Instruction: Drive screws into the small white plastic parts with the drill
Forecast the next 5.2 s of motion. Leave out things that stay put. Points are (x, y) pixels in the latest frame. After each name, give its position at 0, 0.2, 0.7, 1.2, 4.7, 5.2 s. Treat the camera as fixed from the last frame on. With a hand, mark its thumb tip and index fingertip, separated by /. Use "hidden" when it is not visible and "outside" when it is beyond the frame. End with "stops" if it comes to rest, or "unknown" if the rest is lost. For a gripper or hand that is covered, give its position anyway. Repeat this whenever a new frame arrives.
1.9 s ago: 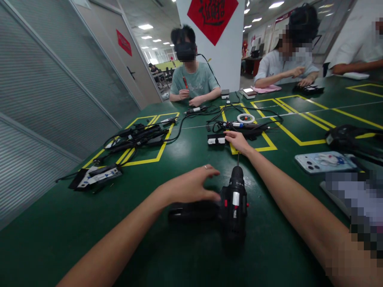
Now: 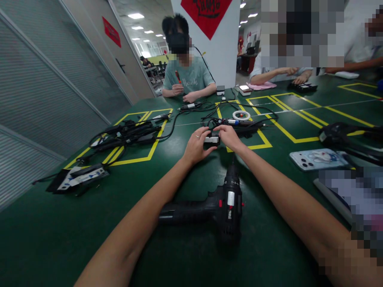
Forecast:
black rectangular holder: (211, 140) (211, 141) (208, 142) (208, 141) hidden (58, 240)
white plastic part: (211, 140) (211, 140) (208, 138) (224, 125) hidden (50, 234)
small black clip: hidden hidden hidden hidden (237, 139) (228, 142)
left hand: (214, 148)/(212, 133) (209, 143)/(211, 136) (208, 141)/(206, 134) (212, 147)/(208, 137) unknown
right hand: (219, 133)/(212, 131) (219, 138)/(213, 137) (213, 139)/(212, 138) (229, 124)/(229, 131) (233, 135)/(227, 132) (225, 142)/(220, 134)

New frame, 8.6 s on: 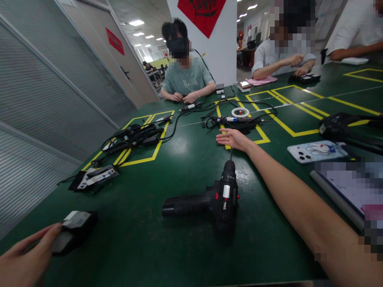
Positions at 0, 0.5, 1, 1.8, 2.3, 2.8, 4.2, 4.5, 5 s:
black cordless drill: (217, 200) (217, 200) (217, 200) (217, 200) (217, 200) (217, 200) (203, 192) (164, 167) (172, 172)
right hand: (223, 136)/(219, 130) (224, 136)/(219, 130) (223, 136)/(219, 130) (211, 142)/(212, 137) (214, 141)/(218, 137) (213, 141)/(218, 137) (228, 119)/(221, 132) (217, 130)/(218, 131) (214, 144)/(213, 133)

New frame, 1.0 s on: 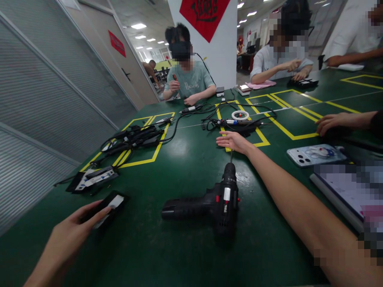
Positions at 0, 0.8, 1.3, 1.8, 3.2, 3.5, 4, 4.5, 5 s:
black cordless drill: (218, 203) (218, 203) (218, 203) (218, 203) (203, 194) (165, 169) (173, 174) stops
right hand: (224, 139)/(220, 132) (212, 145)/(212, 140) (214, 144)/(218, 140) (214, 144)/(218, 140) (229, 122)/(222, 135) (217, 133)/(218, 134) (214, 146)/(214, 136) (212, 144)/(212, 135) (211, 144)/(212, 135)

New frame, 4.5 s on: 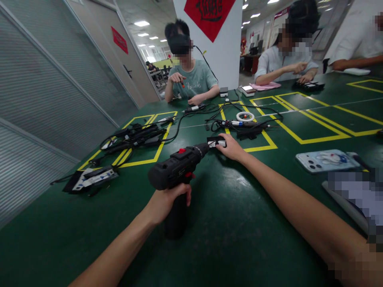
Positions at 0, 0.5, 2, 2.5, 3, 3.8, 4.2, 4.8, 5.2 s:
black cordless drill: (178, 175) (178, 176) (186, 170) (185, 170) (188, 184) (222, 223) stops
black rectangular holder: (216, 141) (216, 141) (215, 138) (215, 138) (215, 138) (215, 138) (217, 139) (184, 158) (137, 193)
white plastic part: (216, 143) (216, 143) (217, 140) (217, 140) (215, 140) (215, 140) (217, 140) (181, 154) (132, 188)
left hand: (190, 185)/(196, 180) (191, 185)/(196, 178) (198, 180)/(196, 193) (197, 181)/(195, 193) (197, 195)/(196, 195) (207, 206)/(214, 178) (214, 146)/(218, 133) (182, 157)/(181, 154) (134, 191)/(132, 185)
right hand: (218, 145)/(217, 136) (217, 145)/(217, 136) (216, 142)/(217, 131) (215, 139)/(212, 136) (225, 134)/(222, 134) (229, 132)/(229, 134) (233, 135)/(228, 135) (218, 150)/(219, 150) (219, 148)/(220, 150)

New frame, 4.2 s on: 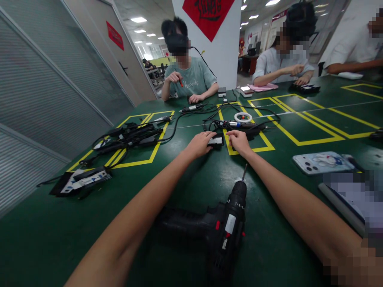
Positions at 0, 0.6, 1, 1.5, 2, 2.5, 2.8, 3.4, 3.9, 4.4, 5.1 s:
black rectangular holder: (215, 140) (180, 159) (131, 196) (123, 202) (119, 206) stops
white plastic part: (215, 141) (177, 155) (125, 191) (118, 198) (115, 201) stops
small black clip: hidden (214, 151) (215, 151) (218, 151) (184, 172) (170, 176) (176, 180) (179, 177) (179, 176) (179, 178) (177, 179)
left hand: (212, 147)/(216, 134) (178, 158)/(177, 155) (127, 194)/(125, 188) (122, 202)/(121, 193) (176, 184)/(173, 173) (180, 178)/(181, 177) (186, 183)/(186, 182) (186, 180)/(184, 186) (183, 179)/(185, 185) (186, 182)/(186, 188) (183, 182)/(187, 182)
right hand: (231, 136)/(226, 135) (216, 151)/(217, 151) (217, 149)/(218, 151) (217, 149)/(221, 154) (182, 169)/(191, 171) (186, 167)/(180, 163) (183, 173)/(176, 165) (182, 168)/(178, 168) (182, 174)/(174, 168) (183, 175)/(178, 178) (175, 177)/(178, 176)

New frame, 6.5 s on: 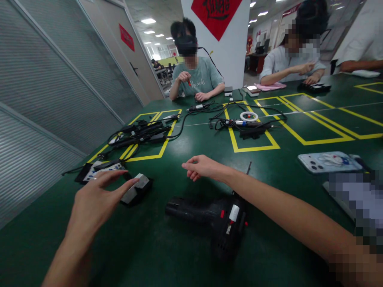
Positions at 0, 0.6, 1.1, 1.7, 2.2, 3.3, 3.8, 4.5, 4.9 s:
black rectangular holder: (137, 191) (137, 192) (135, 192) (135, 194) (135, 195) (135, 195) (135, 194) (176, 171) (215, 145)
white plastic part: (134, 187) (133, 186) (132, 186) (133, 187) (133, 188) (133, 189) (133, 189) (178, 173) (214, 149)
small black clip: (127, 175) (130, 184) (128, 185) (127, 187) hidden hidden hidden hidden hidden
left hand: (138, 177)/(130, 172) (138, 184)/(130, 183) (138, 184)/(126, 183) (138, 184)/(131, 181) (128, 185)/(132, 183) (129, 188)/(132, 184) (131, 187)/(133, 184) (181, 174)/(179, 163) (216, 154)/(218, 143)
right hand: (181, 165)/(184, 168) (184, 167)/(186, 171) (186, 167)/(187, 171) (185, 167)/(186, 172) (185, 168)/(187, 172) (184, 168)/(186, 172) (184, 168)/(186, 172) (189, 159)/(189, 163) (216, 152)/(213, 142)

